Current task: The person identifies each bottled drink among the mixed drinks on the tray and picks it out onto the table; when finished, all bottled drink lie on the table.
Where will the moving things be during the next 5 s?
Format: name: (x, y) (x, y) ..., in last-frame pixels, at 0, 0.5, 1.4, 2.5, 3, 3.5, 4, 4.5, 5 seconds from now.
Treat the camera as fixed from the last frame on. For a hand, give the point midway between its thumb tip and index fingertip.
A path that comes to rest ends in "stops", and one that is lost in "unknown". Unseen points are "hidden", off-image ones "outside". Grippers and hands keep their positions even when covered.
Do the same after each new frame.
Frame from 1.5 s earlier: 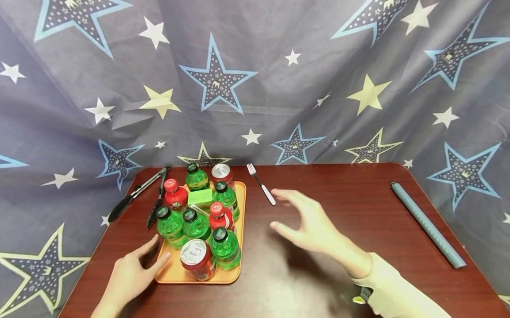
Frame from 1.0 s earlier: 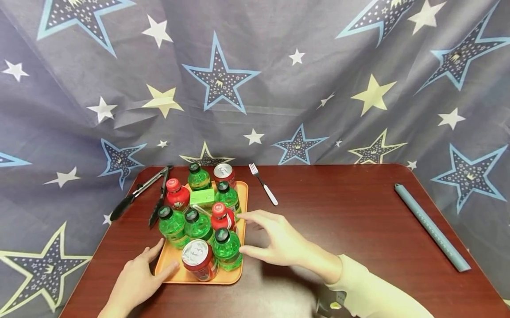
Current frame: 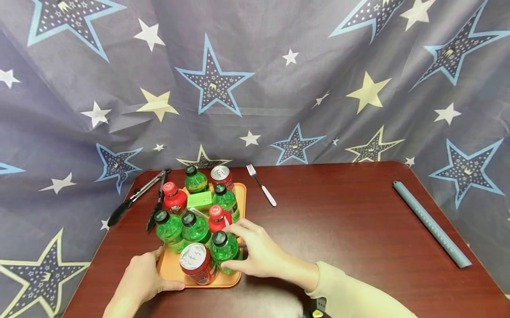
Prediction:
green soda bottle with black cap: (225, 253) (230, 247) (288, 190) (339, 169) (352, 166) (361, 168) (365, 170) stops
right hand: (216, 247) (223, 244) (283, 189) (338, 164) (352, 160) (363, 161) (369, 163) stops

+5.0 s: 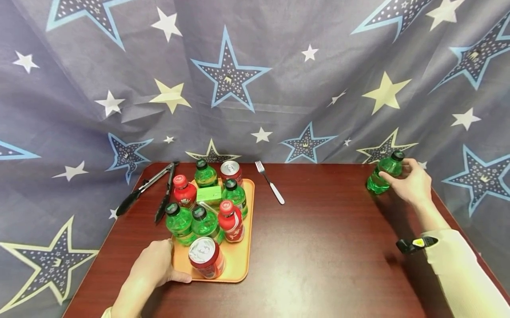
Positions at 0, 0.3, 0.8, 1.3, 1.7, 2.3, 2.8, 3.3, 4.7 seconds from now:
right hand: (383, 168) (383, 167) (386, 150) (356, 135) (315, 143) (266, 176) (244, 197) (231, 212) (222, 223)

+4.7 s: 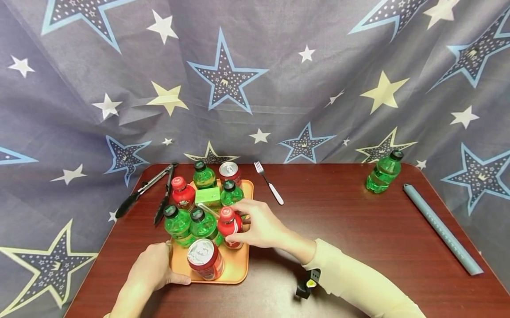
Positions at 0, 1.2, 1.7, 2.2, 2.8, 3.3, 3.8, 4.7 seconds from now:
red bottle with red cap: (230, 227) (283, 186) (326, 172) (353, 168) (359, 168) (359, 170) (357, 171) (354, 171)
right hand: (221, 225) (275, 183) (319, 168) (348, 161) (354, 161) (354, 162) stops

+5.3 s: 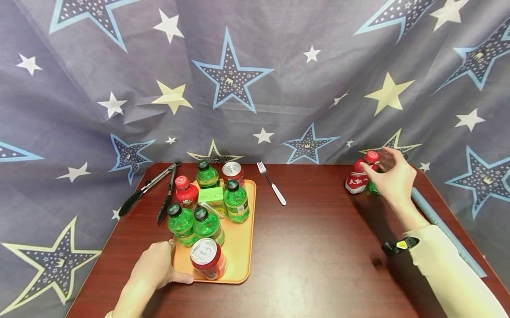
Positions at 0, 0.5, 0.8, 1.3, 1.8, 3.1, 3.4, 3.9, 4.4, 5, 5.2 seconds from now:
green soda bottle with black cap: (236, 201) (236, 201) (236, 201) (236, 201) (236, 201) (236, 202) (236, 202) (238, 199) (253, 184) (277, 174) (284, 172)
right hand: (365, 155) (355, 143) (329, 146) (286, 158) (258, 177) (229, 196) (229, 196) (230, 193) (247, 179) (270, 168) (277, 167)

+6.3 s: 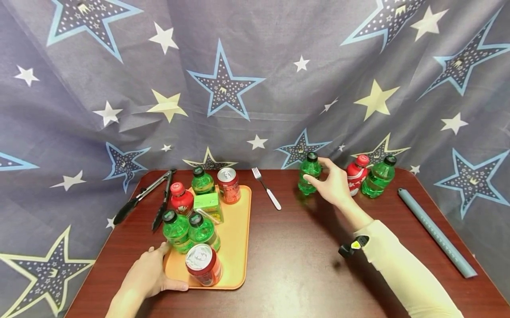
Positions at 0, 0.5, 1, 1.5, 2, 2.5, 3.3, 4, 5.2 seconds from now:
green soda bottle with black cap: (310, 174) (323, 174) (326, 176) (328, 175) (329, 168) stops
right hand: (305, 167) (318, 167) (322, 168) (325, 168) (324, 152) (285, 152) (223, 191) (197, 218) (195, 226)

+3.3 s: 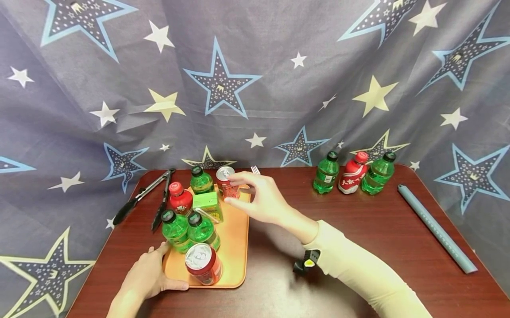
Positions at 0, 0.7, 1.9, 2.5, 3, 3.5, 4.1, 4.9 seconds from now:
green soda bottle with black cap: (202, 231) (202, 231) (200, 234) (211, 226) (233, 206) (259, 188) (286, 176) (299, 171)
right hand: (221, 190) (196, 218) (194, 225) (203, 217) (226, 197) (253, 179) (283, 166) (295, 161)

